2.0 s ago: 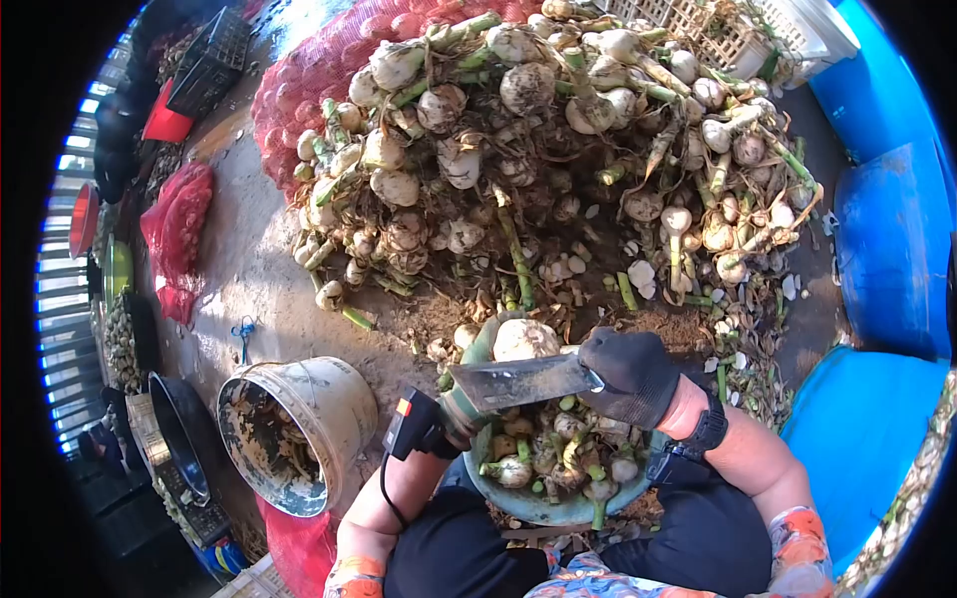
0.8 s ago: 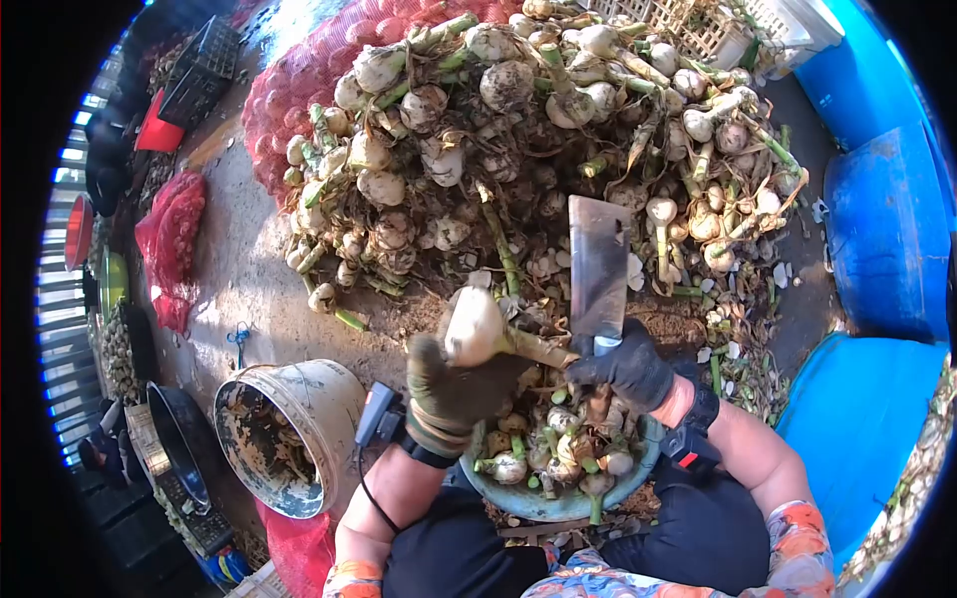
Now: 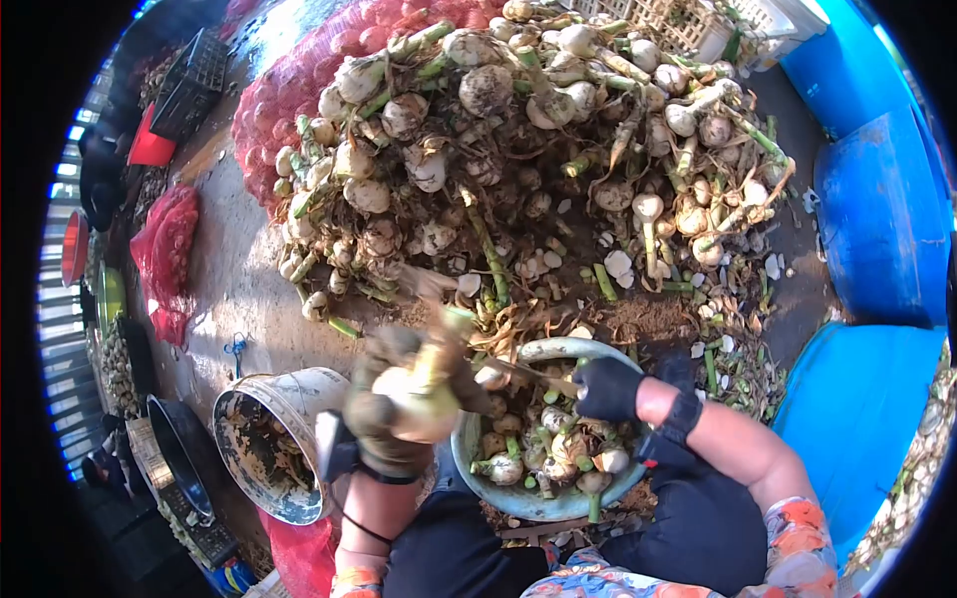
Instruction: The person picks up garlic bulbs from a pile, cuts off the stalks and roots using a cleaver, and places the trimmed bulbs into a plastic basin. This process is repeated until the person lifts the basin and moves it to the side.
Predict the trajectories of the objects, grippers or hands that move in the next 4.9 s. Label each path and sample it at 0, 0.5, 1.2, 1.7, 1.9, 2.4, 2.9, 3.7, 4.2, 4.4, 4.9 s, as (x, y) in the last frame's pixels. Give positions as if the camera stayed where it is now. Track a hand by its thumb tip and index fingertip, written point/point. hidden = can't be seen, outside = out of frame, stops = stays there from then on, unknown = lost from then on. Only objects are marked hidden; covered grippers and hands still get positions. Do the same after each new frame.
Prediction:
steel cleaver: (526, 372) (559, 294) (505, 357) (511, 387) (523, 390) (560, 291) (590, 268) (595, 275) (605, 268) (601, 271) (549, 309)
large white garlic bulb: (417, 404) (520, 409) (520, 409) hidden hidden hidden hidden hidden hidden hidden hidden
garlic bulb with pale stalk: (446, 337) (449, 338) (498, 322) (509, 350) (513, 359) (466, 313) (488, 371) (533, 412) (525, 400) stops
left hand: (387, 391)/(418, 353) (458, 360)/(435, 328) (493, 350)/(484, 297) (524, 380)/(516, 338) (520, 400)/(528, 368) (437, 336)/(491, 331) (487, 347)/(491, 348) (499, 343)/(489, 298) (468, 330)/(467, 320) (452, 366)/(445, 350) (470, 321)/(454, 283)
right hand: (573, 393)/(578, 388) (584, 361)/(586, 344) (565, 363)/(569, 348) (571, 384)/(567, 356) (575, 367)/(572, 353) (545, 394)/(550, 368) (574, 347)/(584, 337) (607, 347)/(611, 338) (611, 341)/(615, 329) (609, 340)/(611, 330) (593, 352)/(601, 340)

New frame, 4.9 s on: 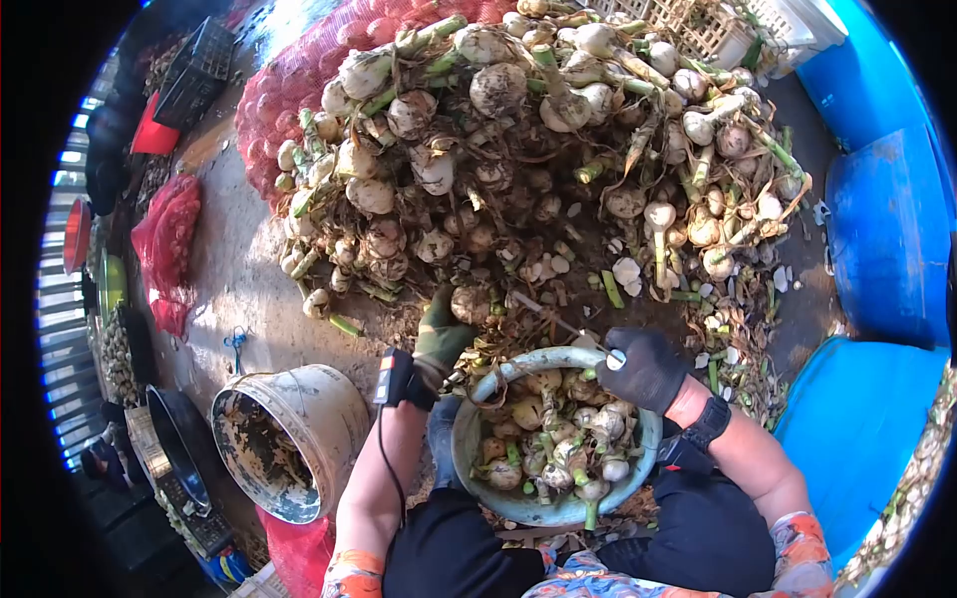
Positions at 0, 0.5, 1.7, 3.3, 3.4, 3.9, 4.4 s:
steel cleaver: (556, 320) (515, 366) (619, 267) (551, 345) (527, 385) (525, 415) (604, 292)
garlic bulb with long green stalk: (471, 303) (512, 329) (463, 350) (552, 437) stops
dirty garlic bulb: hidden hidden hidden (502, 325) (518, 340) (533, 366) (510, 357)
left hand: (474, 325)/(459, 286) (529, 393)/(505, 306) (414, 332)/(462, 310) (538, 351)/(500, 294) (546, 372)/(516, 310) (525, 350)/(546, 361) (526, 348)/(533, 333)
right hand: (599, 366)/(608, 353) (587, 375)/(581, 350) (575, 370)/(579, 353) (596, 369)/(600, 359) (582, 388)/(586, 372) (591, 407)/(586, 389) (607, 357)/(614, 350)

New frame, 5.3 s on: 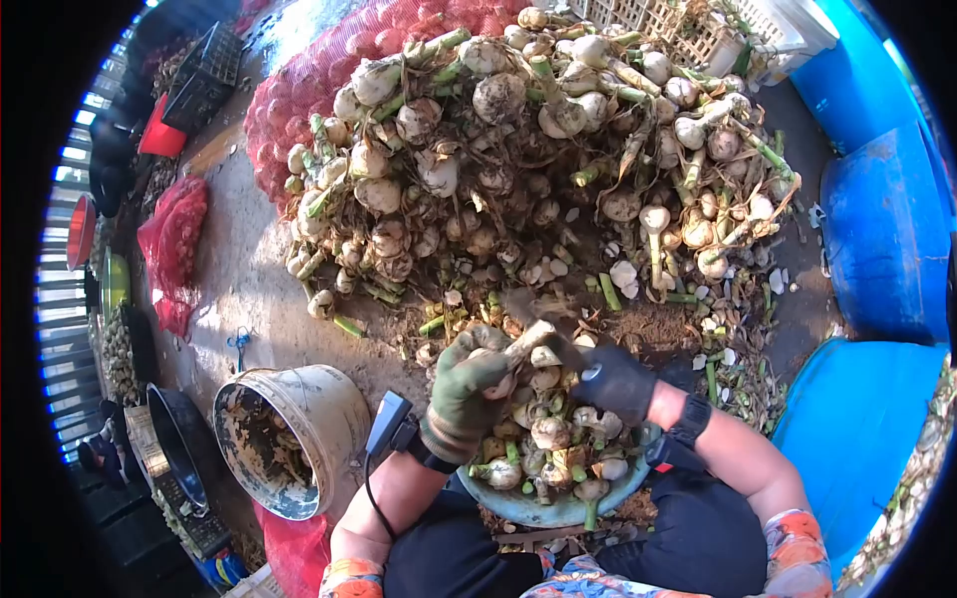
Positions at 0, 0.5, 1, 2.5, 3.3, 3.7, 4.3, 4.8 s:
steel cleaver: (556, 344) (573, 307) (552, 317) (572, 312) (550, 305) (556, 295) (574, 304) (561, 310)
dirty garlic bulb: (489, 372) (551, 431) stops
white garlic bulb with green stalk: hidden hidden (449, 298) (512, 355) (461, 334) (479, 339) (531, 473) hidden
left hand: (504, 364)/(505, 349) (419, 252)/(381, 224) (469, 307)/(445, 274) (529, 357)/(538, 315) (457, 350)/(474, 330) (491, 349)/(499, 325) (487, 383)/(471, 336) (468, 294)/(439, 277)
right hand: (575, 387)/(566, 379) (587, 377)/(590, 359) (582, 372)/(584, 355) (602, 351)/(610, 348) (562, 374)/(566, 359) (562, 361)/(571, 352) (582, 373)/(586, 356) (574, 376)/(583, 365)

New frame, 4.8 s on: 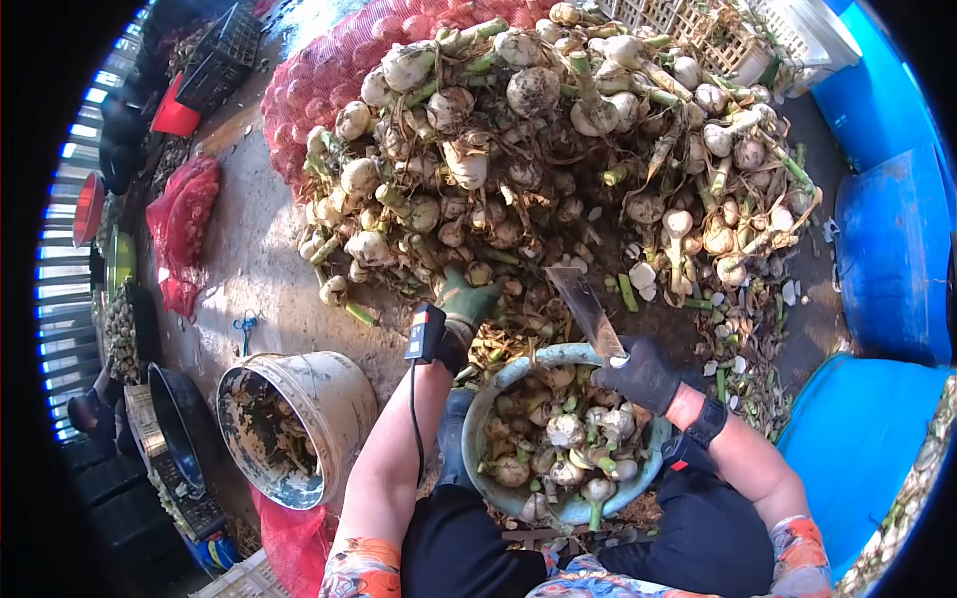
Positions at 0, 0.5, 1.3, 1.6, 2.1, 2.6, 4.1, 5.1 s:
steel cleaver: (585, 309) (542, 356) (603, 315) (612, 298) (587, 297) (603, 308) (543, 365) (611, 298)
garlic bulb with loose skin: (476, 277) (535, 324) (565, 373) (525, 312) (543, 401) (568, 444) hidden hidden
left hand: (488, 288)/(458, 269) (535, 361)/(522, 299) (575, 397)/(589, 369) (473, 317)/(536, 301) (571, 405)/(581, 381) (562, 414)/(564, 356) (501, 298)/(540, 314) (501, 314)/(556, 312)
right hand: (594, 376)/(603, 366) (598, 374)/(604, 361) (627, 348)/(636, 344) (585, 395)/(594, 375) (608, 360)/(613, 345) (619, 374)/(620, 353) (603, 370)/(607, 361) (623, 350)/(632, 346)

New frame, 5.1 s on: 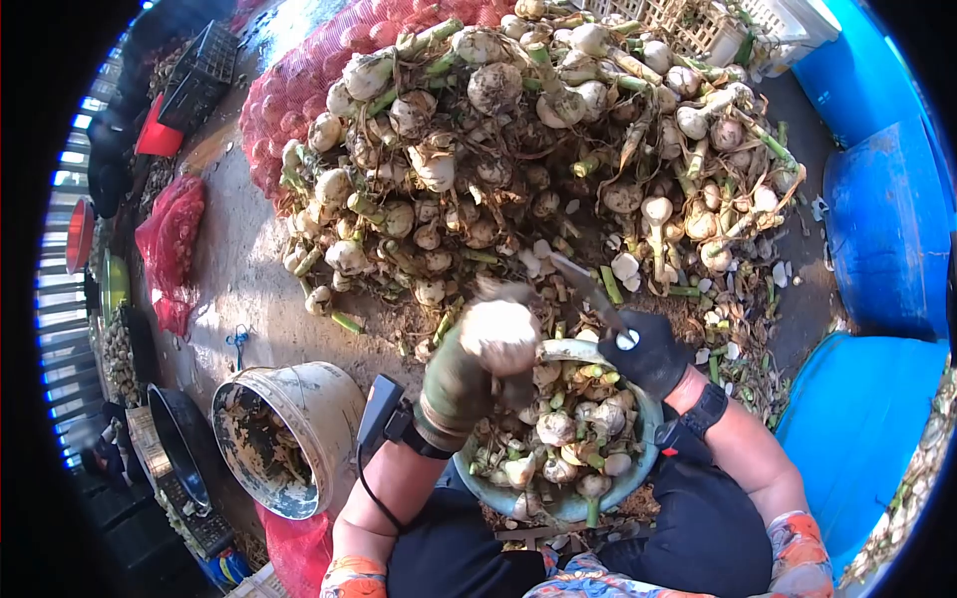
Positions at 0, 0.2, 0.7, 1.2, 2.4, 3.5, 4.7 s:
steel cleaver: (588, 292) (533, 373) (578, 286) (567, 307) (512, 363) (598, 287) (562, 319)
garlic bulb with brown stalk: (499, 335) (461, 294) (478, 356) (560, 440) (556, 430) (556, 430) hidden
white garlic bulb: hidden hidden hidden hidden (484, 324) (487, 341) (548, 458)
left hand: (466, 315)/(523, 309) (422, 306)/(497, 279) (472, 354)/(485, 333) (506, 388)/(507, 338) (490, 333)/(482, 298) (481, 346)/(504, 357) (529, 479)/(558, 432)
right hand: (602, 344)/(612, 340) (560, 414)/(561, 400) (574, 363)/(578, 345) (584, 383)/(586, 366) (570, 374)/(570, 364) (591, 364)/(601, 358) (583, 384)/(585, 370)

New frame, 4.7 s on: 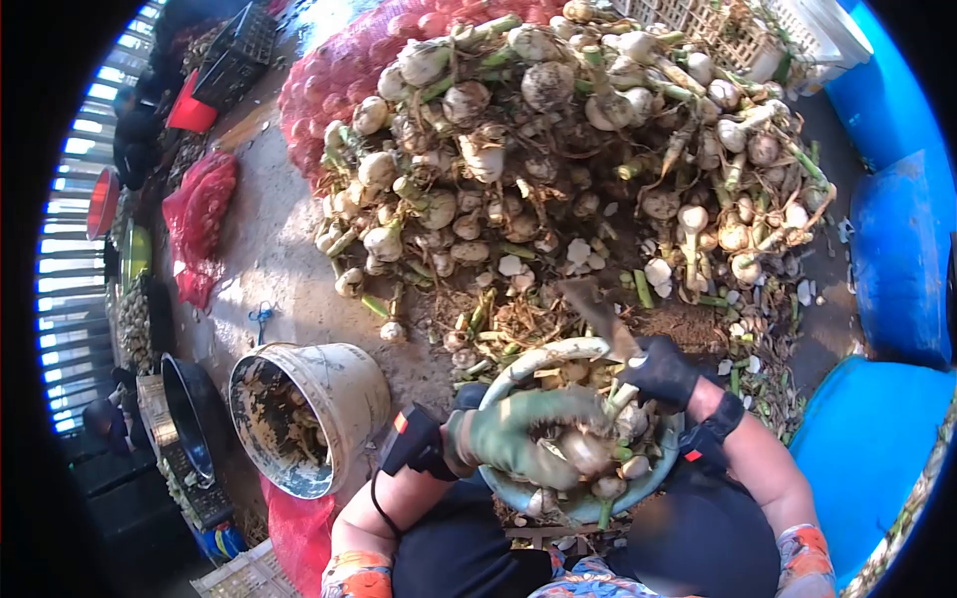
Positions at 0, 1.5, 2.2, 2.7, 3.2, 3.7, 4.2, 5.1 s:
steel cleaver: (598, 317) (544, 400) (602, 294) (603, 294) (540, 344) (565, 327) (591, 310) (527, 389)
small garlic bulb with dry stalk: hidden (546, 363) (518, 326) (509, 363) (448, 362) (512, 415) (512, 415) hidden
round garlic bulb: hidden hidden hidden hidden hidden hidden (389, 260) (521, 344)
left hand: (559, 470)/(592, 424) (567, 341)/(572, 339) (467, 306)/(529, 288) (537, 361)/(526, 340) (463, 337)/(458, 328) (411, 273)/(384, 276) (377, 282)/(400, 279) (487, 316)/(524, 318)
right hand: (614, 382)/(615, 369) (601, 402)/(601, 380) (582, 397)/(587, 374) (598, 372)/(606, 365) (583, 405)/(575, 387) (591, 395)/(581, 360) (607, 383)/(604, 361) (594, 387)/(587, 369)

